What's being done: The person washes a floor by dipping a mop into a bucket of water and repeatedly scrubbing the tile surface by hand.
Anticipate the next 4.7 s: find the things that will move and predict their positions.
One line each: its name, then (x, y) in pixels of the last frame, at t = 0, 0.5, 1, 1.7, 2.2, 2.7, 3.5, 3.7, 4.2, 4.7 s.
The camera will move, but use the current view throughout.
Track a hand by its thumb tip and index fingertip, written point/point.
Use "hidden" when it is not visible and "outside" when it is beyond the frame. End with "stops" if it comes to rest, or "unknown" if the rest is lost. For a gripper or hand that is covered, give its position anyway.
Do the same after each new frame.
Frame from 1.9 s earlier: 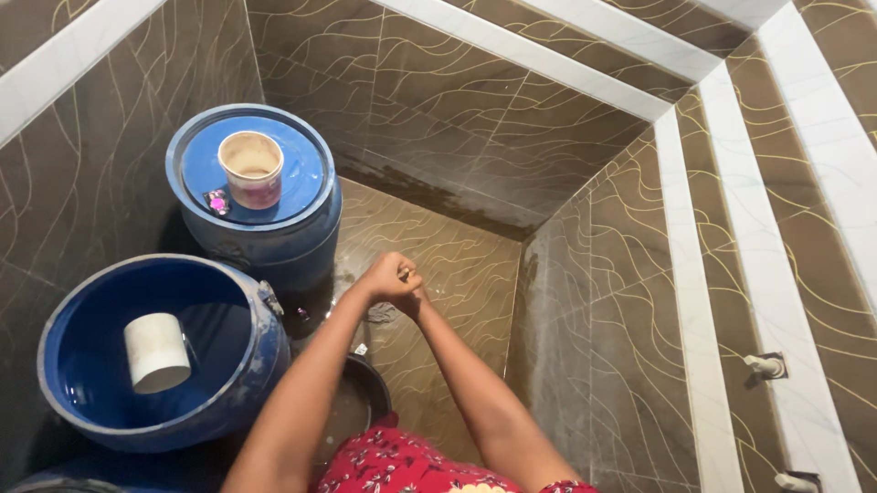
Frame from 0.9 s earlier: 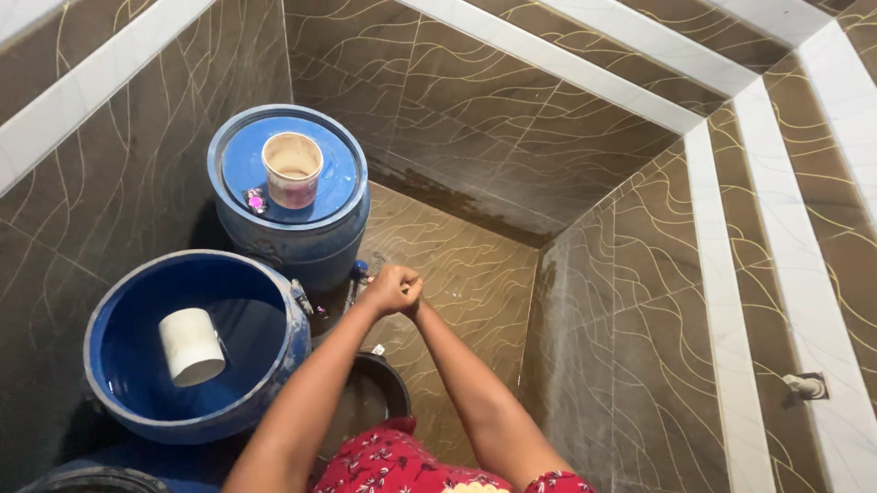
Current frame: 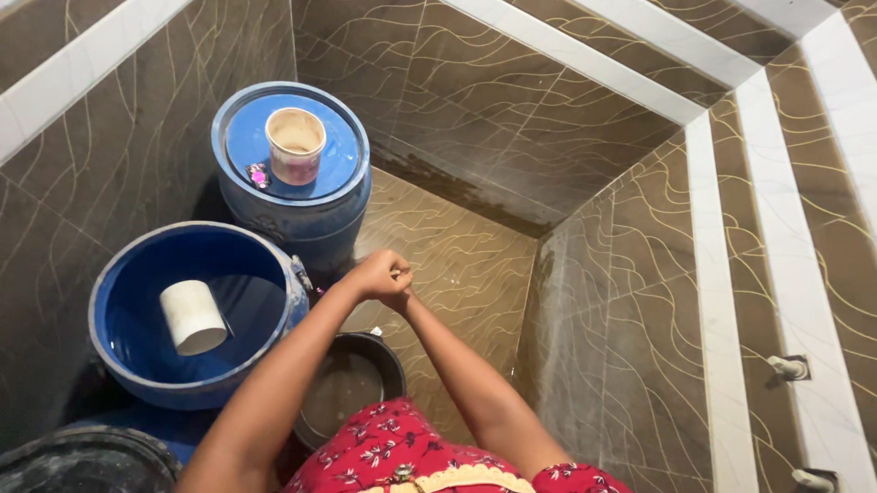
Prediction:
string mop with blue socket: (395, 274) (379, 274) (399, 283) (424, 255) (402, 289) (409, 313) (416, 294) (418, 294) (432, 323) (422, 259)
left hand: (408, 278)/(399, 281) (427, 239)/(409, 247) (422, 270)/(409, 279) (460, 257)/(437, 265) (425, 276)/(414, 291) (452, 275)/(424, 289) (438, 277)/(426, 294) (442, 281)/(429, 295) (453, 280)/(436, 292) (448, 247)/(432, 258)
right hand: (363, 277)/(362, 261) (404, 249)/(390, 247) (377, 282)/(379, 274) (399, 264)/(399, 256) (388, 280)/(387, 281) (396, 288)/(397, 271) (393, 295)/(397, 287) (393, 300)/(397, 293) (407, 296)/(412, 287) (401, 257)/(405, 245)

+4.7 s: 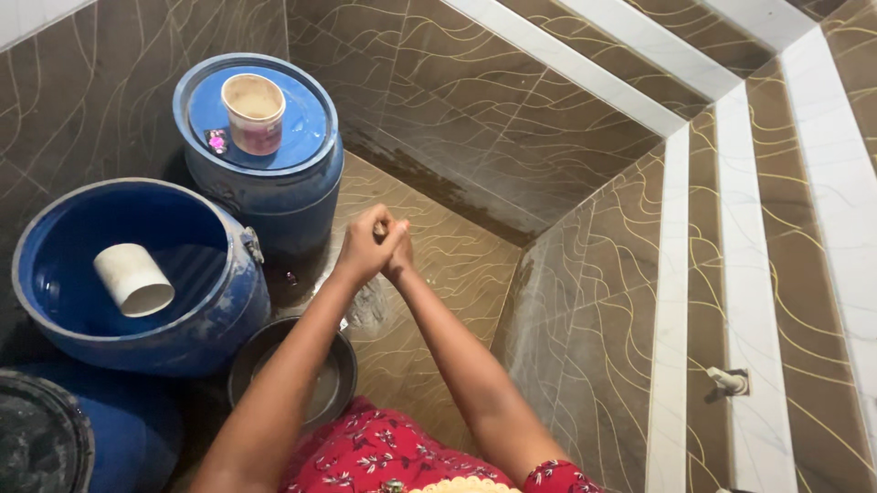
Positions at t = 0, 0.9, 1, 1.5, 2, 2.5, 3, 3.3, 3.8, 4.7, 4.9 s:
string mop with blue socket: (380, 233) (360, 293) (362, 295) (385, 307) (385, 268) (366, 244) (391, 251) (390, 283) (414, 296) (416, 294) (423, 294)
left hand: (399, 218)/(383, 229) (382, 265)/(391, 253) (381, 267)/(395, 254) (413, 282)/(431, 273) (432, 221)/(421, 233) (418, 265)/(409, 266) (415, 248)/(398, 255) (430, 252)/(417, 261) (461, 215)/(445, 223) (466, 260)/(447, 266) (464, 265)/(448, 269)
right hand: (363, 232)/(369, 221) (350, 268)/(352, 254) (355, 271)/(355, 257) (385, 281)/(384, 271) (390, 235)/(386, 224) (378, 244)/(373, 230) (374, 262)/(376, 254) (387, 267)/(392, 258) (415, 233)/(411, 227) (421, 250)/(420, 234) (421, 250)/(425, 232)

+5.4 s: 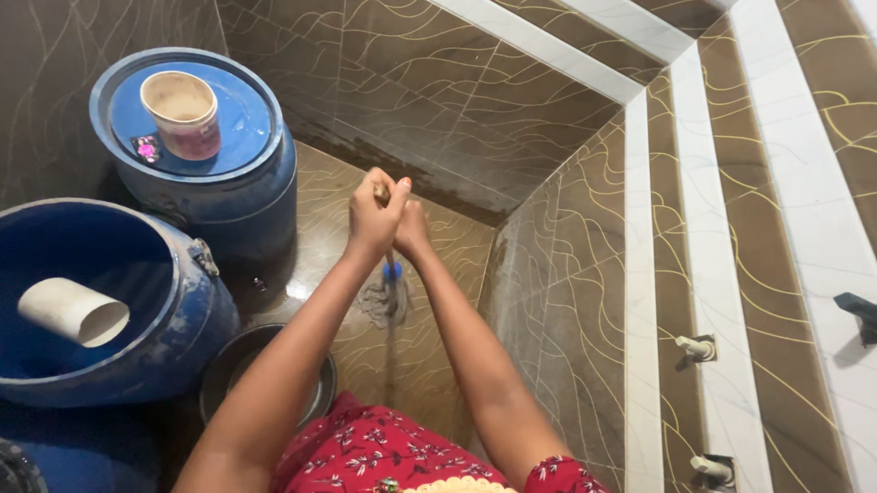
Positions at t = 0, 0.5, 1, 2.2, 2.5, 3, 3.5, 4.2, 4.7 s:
string mop with blue socket: (391, 259) (331, 248) (363, 283) (369, 250) (376, 250) (401, 300) (421, 297) (428, 273) (412, 295)
left hand: (408, 186)/(392, 206) (386, 245)/(380, 248) (390, 220)/(385, 226) (393, 238)/(382, 243) (398, 238)/(390, 235) (433, 261)/(430, 253) (493, 249)/(469, 260) (474, 306)/(451, 303) (466, 328)/(440, 320)
right hand: (376, 214)/(386, 213) (349, 243)/(340, 245) (356, 251)/(359, 243) (360, 230)/(357, 226) (359, 260)/(360, 251) (385, 271)/(387, 264) (459, 234)/(449, 242) (450, 264)/(431, 254) (437, 287)/(432, 277)

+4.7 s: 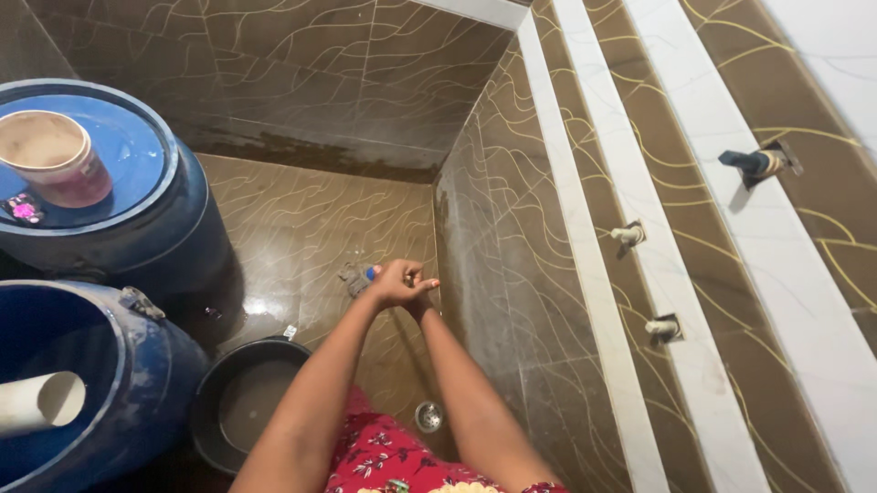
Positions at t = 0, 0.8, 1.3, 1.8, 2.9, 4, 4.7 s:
string mop with blue socket: (375, 274) (382, 263) (400, 247) (404, 247) (393, 264) (447, 273) (457, 231)
left hand: (435, 287)/(409, 288) (464, 239)/(431, 250) (431, 271)/(425, 269) (436, 269)/(437, 264) (415, 222)/(402, 234) (482, 237)/(470, 239) (497, 254)/(492, 253)
right hand: (397, 259)/(390, 252) (408, 236)/(415, 228) (392, 262)/(389, 251) (411, 260)/(403, 256) (384, 233)/(388, 227) (435, 246)/(437, 232) (453, 239)/(444, 228)

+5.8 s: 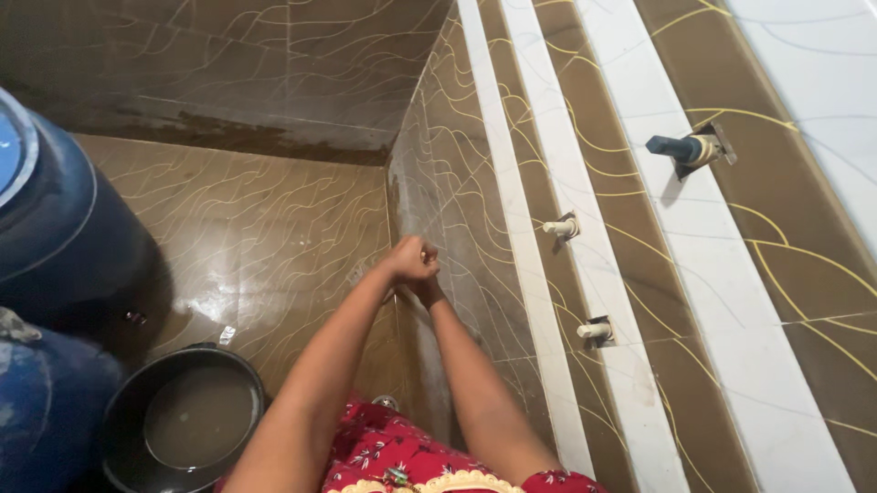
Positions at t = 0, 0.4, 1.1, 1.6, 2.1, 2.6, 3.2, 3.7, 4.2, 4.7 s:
string mop with blue socket: (388, 292) (394, 294) (379, 266) (374, 269) (360, 312) (325, 239) (234, 306) (184, 309) (192, 311) (237, 333)
left hand: (433, 268)/(426, 265) (438, 247)/(430, 249) (433, 232)/(424, 243) (430, 254)/(422, 257) (397, 271)/(386, 278) (334, 240)/(312, 240) (301, 288)/(295, 291) (269, 265)/(243, 271) (268, 293)/(263, 291) (279, 298)/(269, 296)
right hand: (401, 259)/(397, 247) (400, 250)/(402, 233) (399, 242)/(406, 229) (387, 250)/(383, 239) (367, 260)/(360, 254) (321, 241)/(319, 233) (293, 263)/(264, 258) (224, 271)/(227, 266) (240, 292)/(238, 267) (256, 296)/(254, 279)

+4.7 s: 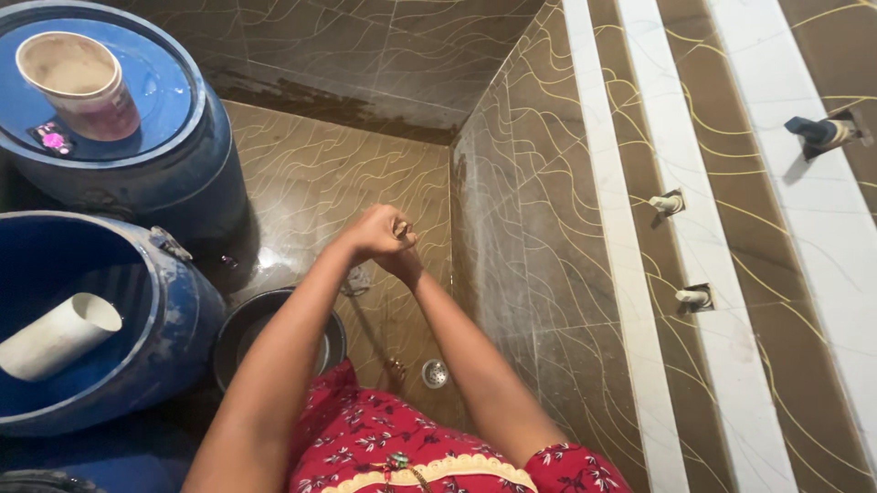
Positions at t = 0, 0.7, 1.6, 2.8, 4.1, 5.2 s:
string mop with blue socket: (359, 273) (361, 232) (376, 304) (395, 254) (387, 235) (470, 159)
left hand: (410, 241)/(399, 239) (434, 192)/(408, 203) (442, 235)/(428, 240) (463, 231)/(449, 239) (441, 216)/(431, 226) (505, 146)/(483, 162)
right hand: (366, 244)/(366, 229) (379, 213)/(380, 199) (385, 250)/(387, 233) (412, 231)/(400, 225) (390, 233)/(394, 224) (420, 182)/(432, 178)

